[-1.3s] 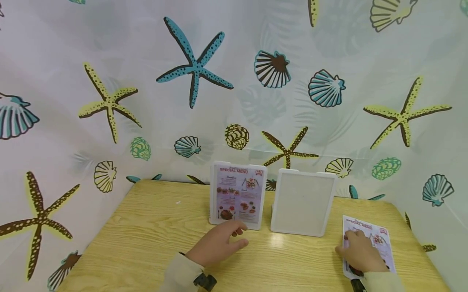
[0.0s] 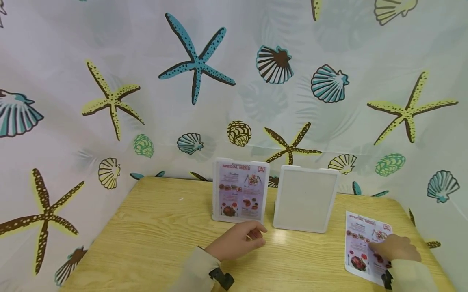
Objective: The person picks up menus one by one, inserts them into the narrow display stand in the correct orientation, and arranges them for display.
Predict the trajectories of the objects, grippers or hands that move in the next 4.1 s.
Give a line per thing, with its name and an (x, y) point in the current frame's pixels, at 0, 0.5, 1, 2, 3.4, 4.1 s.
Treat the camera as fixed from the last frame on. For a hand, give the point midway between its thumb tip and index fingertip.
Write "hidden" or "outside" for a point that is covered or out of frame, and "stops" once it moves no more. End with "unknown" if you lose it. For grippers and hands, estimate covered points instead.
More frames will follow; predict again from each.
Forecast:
printed special menu sheet: (370, 247) (370, 247) (372, 248) (372, 218) (306, 205) (306, 202)
left hand: (251, 226) (258, 230) (267, 231) (274, 212) (266, 199) (264, 192)
right hand: (354, 236) (354, 237) (357, 236) (351, 205) (296, 194) (302, 192)

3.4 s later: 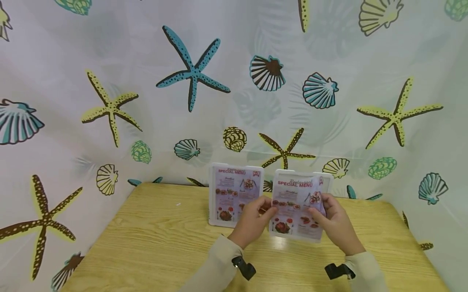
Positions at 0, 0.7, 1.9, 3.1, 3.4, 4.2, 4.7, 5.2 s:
printed special menu sheet: (298, 207) (298, 203) (297, 196) (304, 190) (313, 181) (334, 163) (342, 153) (344, 149)
left hand: (262, 202) (259, 196) (256, 190) (257, 187) (256, 182) (259, 176) (261, 175) (263, 174)
right hand: (290, 197) (296, 195) (297, 190) (306, 184) (314, 178) (333, 163) (339, 155) (343, 148)

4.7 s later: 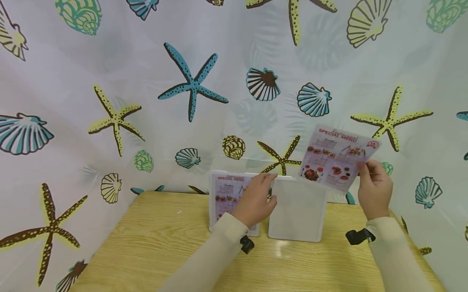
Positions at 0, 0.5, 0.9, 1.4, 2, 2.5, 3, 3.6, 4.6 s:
printed special menu sheet: (336, 158) (339, 155) (338, 153) (338, 152) (340, 149) (344, 149) (345, 149) (339, 152) (336, 154)
right hand: (334, 160) (337, 153) (336, 150) (335, 148) (337, 150) (338, 150) (340, 150) (335, 152) (331, 151)

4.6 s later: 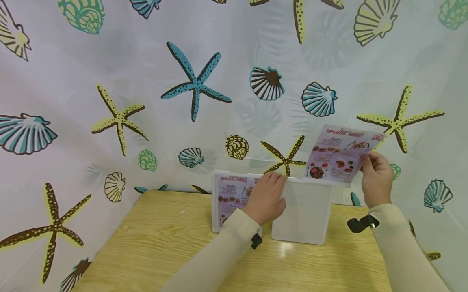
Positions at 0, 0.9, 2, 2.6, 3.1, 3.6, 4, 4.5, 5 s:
printed special menu sheet: (341, 155) (341, 157) (334, 155) (331, 155) (331, 161) (326, 180) (323, 192) (333, 166) (320, 153)
left hand: (268, 181) (284, 167) (283, 174) (279, 172) (277, 172) (277, 172) (282, 164) (293, 159) (281, 144)
right hand: (336, 152) (335, 152) (325, 161) (322, 167) (319, 173) (319, 173) (321, 174) (319, 176) (317, 176)

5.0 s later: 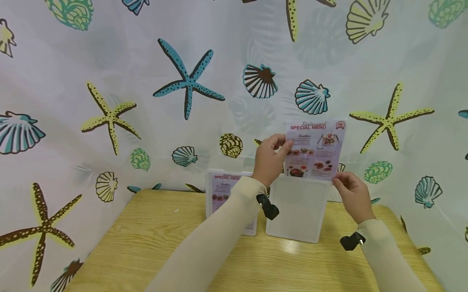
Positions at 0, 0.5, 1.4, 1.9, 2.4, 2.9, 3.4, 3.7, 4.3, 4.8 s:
printed special menu sheet: (314, 151) (310, 151) (306, 157) (304, 169) (303, 174) (303, 181) (301, 183) (300, 186) (299, 191) (298, 194)
left hand: (275, 142) (271, 142) (268, 145) (268, 157) (265, 153) (265, 161) stops

